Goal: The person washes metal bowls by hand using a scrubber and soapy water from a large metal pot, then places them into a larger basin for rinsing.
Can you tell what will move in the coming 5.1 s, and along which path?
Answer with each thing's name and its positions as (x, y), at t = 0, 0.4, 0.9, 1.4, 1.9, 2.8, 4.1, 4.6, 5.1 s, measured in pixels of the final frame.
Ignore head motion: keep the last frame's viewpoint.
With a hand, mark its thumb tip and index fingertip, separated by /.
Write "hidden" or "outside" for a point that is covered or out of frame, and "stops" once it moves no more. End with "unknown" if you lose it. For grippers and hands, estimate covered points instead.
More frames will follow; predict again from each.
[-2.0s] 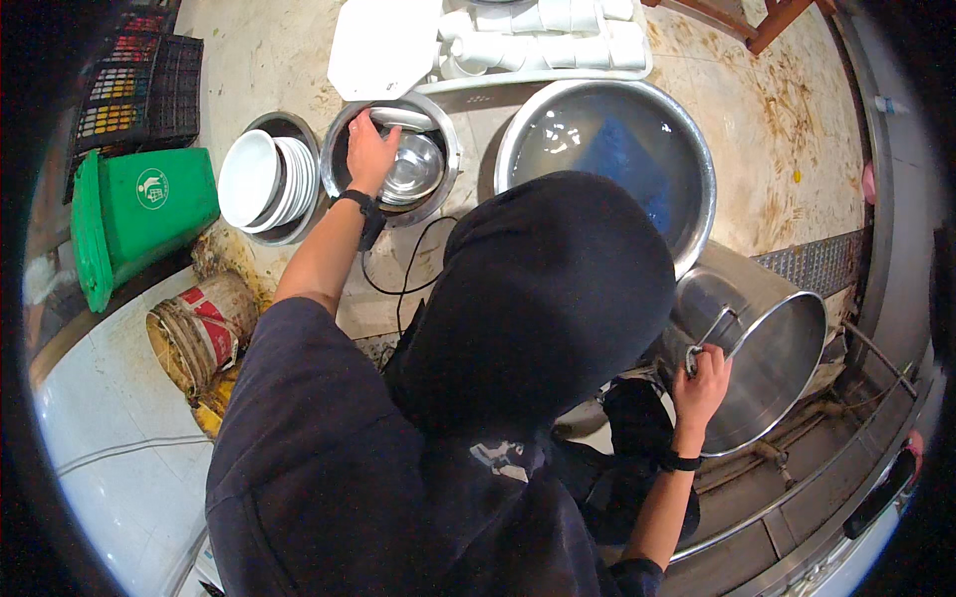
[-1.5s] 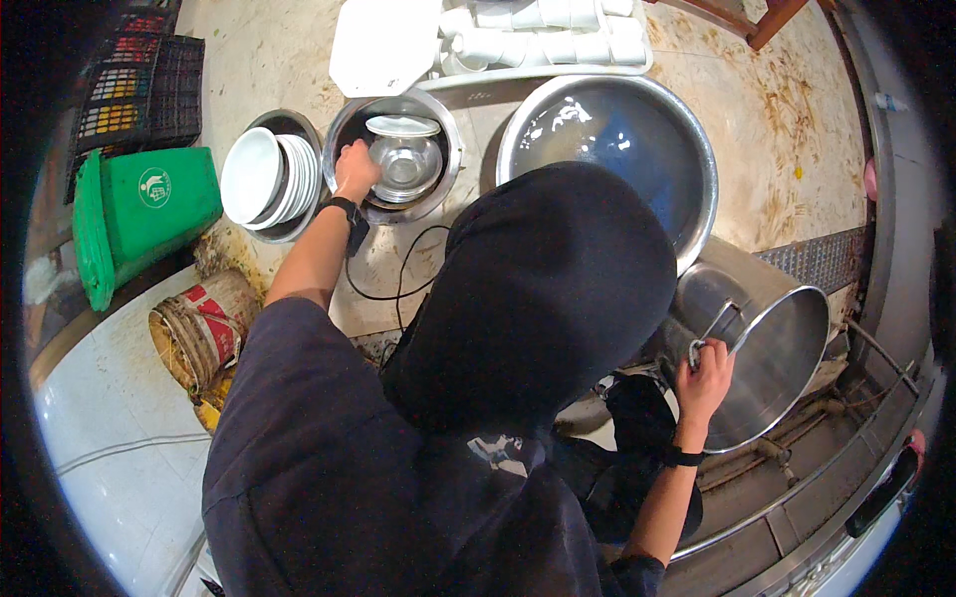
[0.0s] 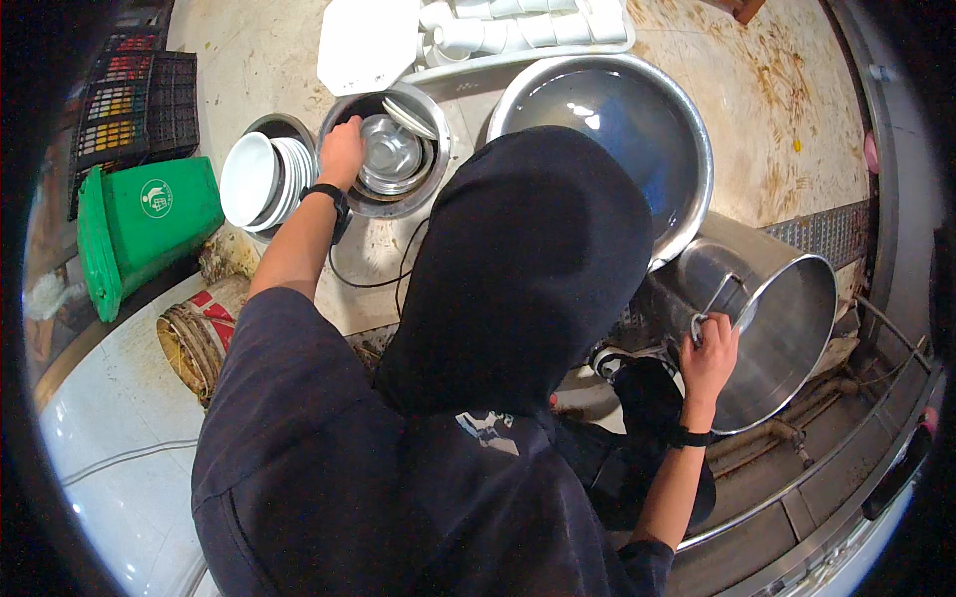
small steel bowl: (390, 149) (387, 150) (386, 150) (384, 148) (381, 141) (604, 75) (706, 279) (733, 306) (788, 307)
silver mesh scrubbing cloth: (698, 327) (698, 327) (698, 327) (698, 327) (698, 327) (698, 327) hidden hidden (767, 417)
left hand: (356, 139)/(354, 128) (353, 142)/(346, 131) (349, 144)/(344, 143) (351, 136)/(344, 134) (355, 129)/(344, 123) (569, 57)/(581, 35) (719, 273)/(719, 256) (737, 294)/(734, 293) (782, 307)/(773, 301)
right hand: (689, 337)/(701, 327) (689, 337)/(701, 329) (690, 336)/(701, 327) (688, 334)/(701, 327) (688, 333)/(700, 327) (679, 334)/(695, 332) (648, 376)/(658, 355) (645, 377)/(653, 356) (764, 406)/(766, 401)

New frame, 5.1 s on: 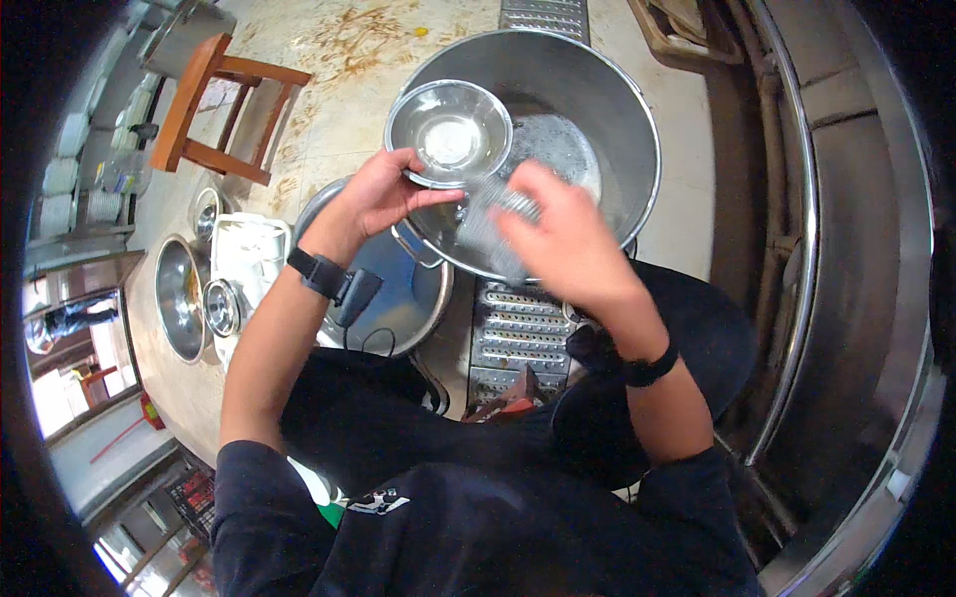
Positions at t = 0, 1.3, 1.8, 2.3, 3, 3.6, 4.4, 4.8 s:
small steel bowl: (448, 134) (424, 194) (436, 194) (415, 193) (406, 192) (402, 190) (401, 198) (398, 198)
silver mesh scrubbing cloth: (493, 221) (410, 210) (414, 208) (391, 228) (407, 222) (412, 250) (424, 252) (394, 244)
left hand: (422, 162)/(445, 154) (380, 189)/(423, 186) (380, 191)/(422, 194) (370, 184)/(405, 187) (363, 191)/(401, 185) (383, 201)/(382, 173) (406, 213)/(384, 174) (360, 203)/(411, 200)
right hand: (495, 216)/(510, 200) (417, 284)/(426, 214) (405, 298)/(406, 222) (429, 267)/(394, 234) (437, 260)/(408, 232) (419, 267)/(408, 242) (433, 268)/(430, 250) (427, 284)/(393, 237)

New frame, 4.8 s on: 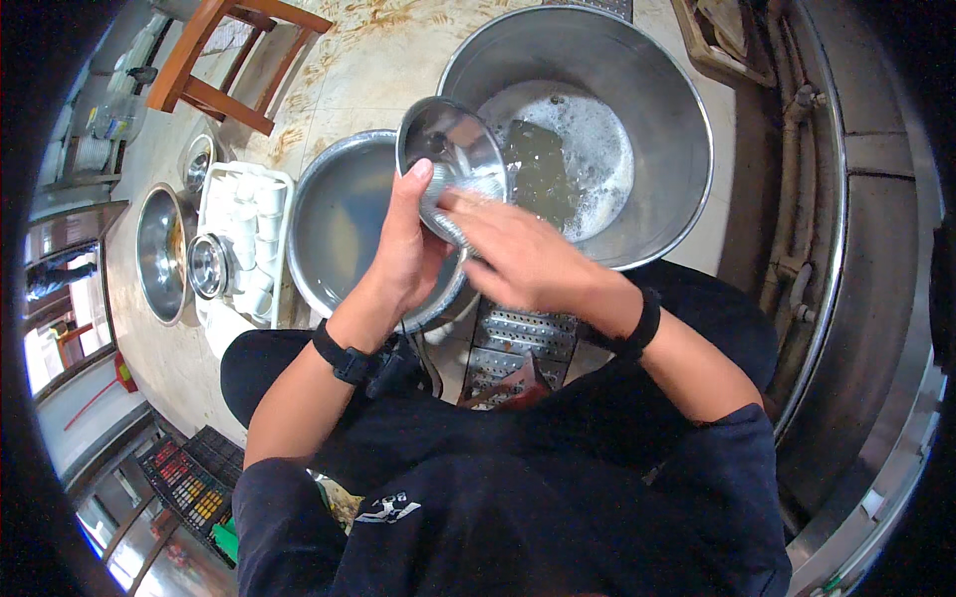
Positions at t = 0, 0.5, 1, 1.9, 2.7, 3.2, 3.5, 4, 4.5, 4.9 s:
small steel bowl: (453, 161) (447, 157) (465, 159) (446, 191) (446, 197) (439, 199) (437, 196) (447, 195) (438, 185) (425, 180)
silver mesh scrubbing cloth: (447, 213) (473, 228) (463, 200) (440, 143) (441, 145) (446, 146) (435, 151) (436, 143) (449, 162) (463, 147)
left hand: (411, 159)/(462, 165) (469, 192)/(438, 135) (462, 168)/(436, 129) (404, 150)/(442, 181) (384, 137)/(439, 142) (387, 140)/(436, 147) (381, 139)/(436, 147) (387, 137)/(443, 152) (389, 151)/(425, 155) (358, 152)/(396, 148)
right hand: (472, 262)/(442, 205) (476, 240)/(464, 212) (474, 251)/(461, 219) (448, 221)/(427, 161) (457, 203)/(443, 148) (457, 225)/(434, 173) (455, 215)/(424, 171) (456, 185)/(441, 143) (444, 230)/(428, 169) (462, 216)/(460, 150)

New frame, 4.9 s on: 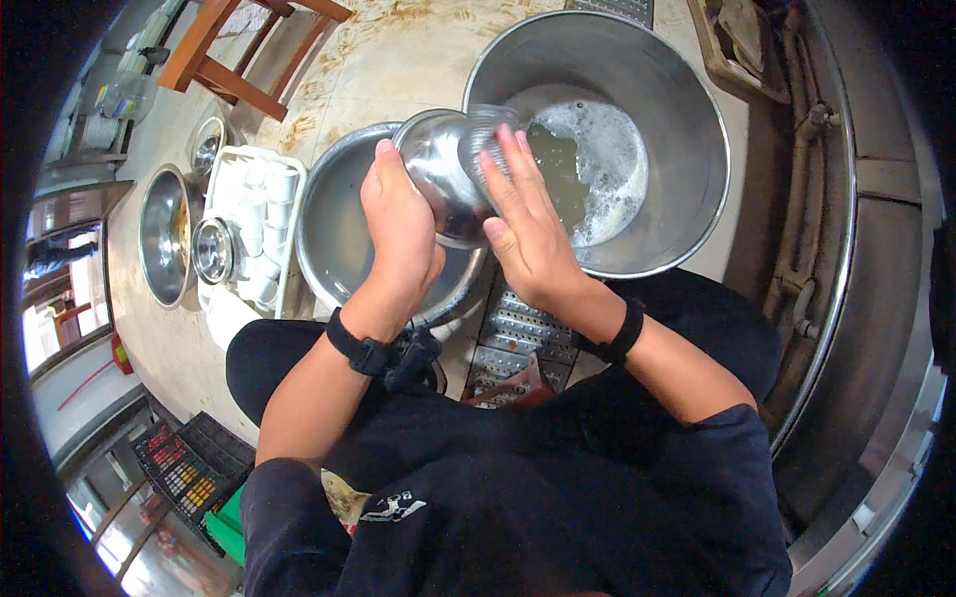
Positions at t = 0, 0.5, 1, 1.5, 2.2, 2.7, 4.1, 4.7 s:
small steel bowl: (450, 176) (461, 180) (486, 150) (472, 149) (487, 193) (454, 151) (482, 231) (513, 216)
silver mesh scrubbing cloth: (493, 146) (494, 151) (536, 108) (487, 142) (464, 148) (467, 148) (489, 162) (574, 153)
left hand: (383, 144)/(422, 142) (405, 145)/(439, 144) (461, 152)/(474, 137) (435, 149)/(454, 136) (474, 173)/(483, 151) (390, 138)/(422, 124) (442, 149)/(478, 177) (483, 234)/(511, 192)
right hand: (488, 215)/(489, 148) (471, 240)/(447, 191) (552, 138)/(544, 127) (534, 175)/(520, 138) (493, 186)/(467, 162) (501, 226)/(487, 205) (522, 179)/(508, 179) (610, 119)/(575, 113)

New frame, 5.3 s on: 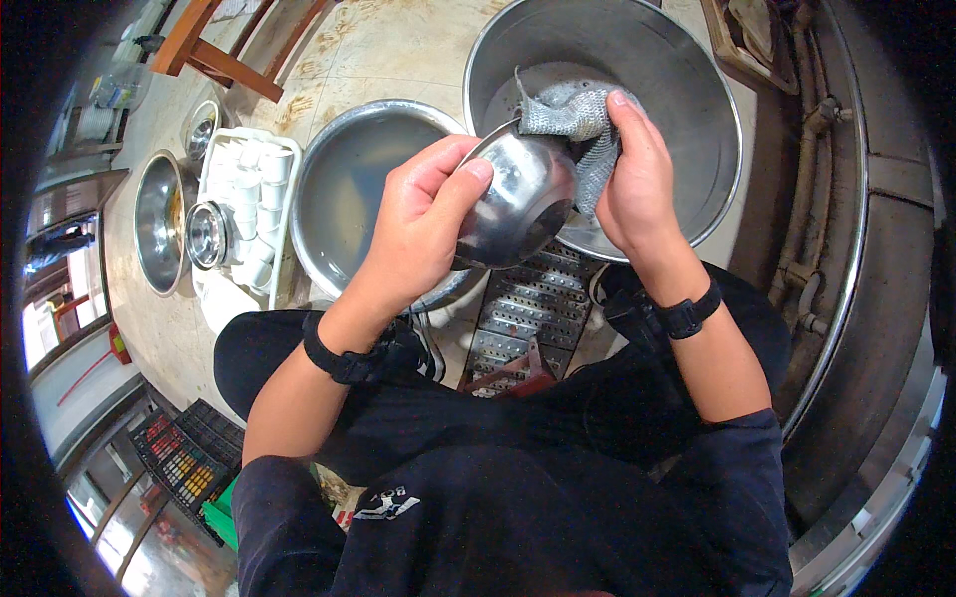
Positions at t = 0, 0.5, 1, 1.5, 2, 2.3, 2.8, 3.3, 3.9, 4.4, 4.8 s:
small steel bowl: (511, 196) (495, 167) (462, 159) (436, 146) (390, 118) (385, 147) (397, 202) (394, 170) (199, 223) (205, 235) (205, 235)
silver mesh scrubbing cloth: (578, 130) (591, 118) (599, 121) (601, 118) (568, 175) (616, 244) stops
left hand: (484, 164)/(505, 162) (518, 189)/(500, 135) (428, 125)/(452, 138) (439, 118)/(440, 115) (384, 91)/(377, 83) (405, 148)/(390, 147) (416, 220)/(413, 202) (377, 140)/(372, 144) (198, 211)/(191, 202) (229, 236)/(213, 234) (285, 336)/(287, 344)
right hand: (611, 94)/(575, 88) (641, 85)/(611, 79) (628, 91)/(617, 87) (631, 88)/(614, 87) (556, 144)/(558, 138) (532, 226)/(508, 173) (529, 214)/(491, 169) (544, 212)/(511, 176) (544, 208)/(508, 163) (555, 204)/(531, 163) (559, 197)/(537, 160)

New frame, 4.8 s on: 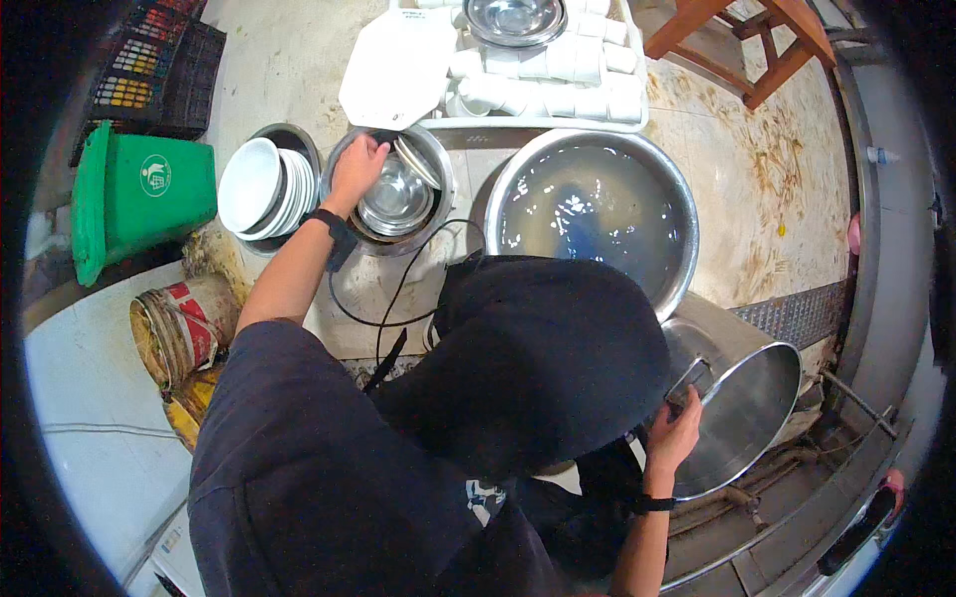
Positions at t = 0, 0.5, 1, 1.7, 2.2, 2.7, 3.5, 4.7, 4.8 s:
small steel bowl: (394, 194) (394, 192) (399, 160) (827, 300) (704, 365) (646, 346) (703, 399) (800, 435) (783, 427)
silver mesh scrubbing cloth: (660, 467) (660, 467) (660, 467) (660, 467) (660, 467) (660, 467) (660, 467) (751, 478) (748, 483)
left hand: (390, 143)/(376, 146) (365, 187)/(357, 173) (375, 136)/(369, 120) (834, 252)/(853, 247) (716, 363)/(717, 360) (656, 341)/(657, 340) (701, 385)/(704, 377) (795, 409)/(819, 419) (774, 416)/(800, 405)
right hand: (667, 408)/(691, 387) (667, 406)/(689, 387) (664, 404)/(686, 384) (651, 410)/(702, 386) (638, 434)/(647, 417) (626, 461)/(640, 441) (626, 449)/(633, 433) (750, 484)/(750, 477) (757, 485)/(754, 477)

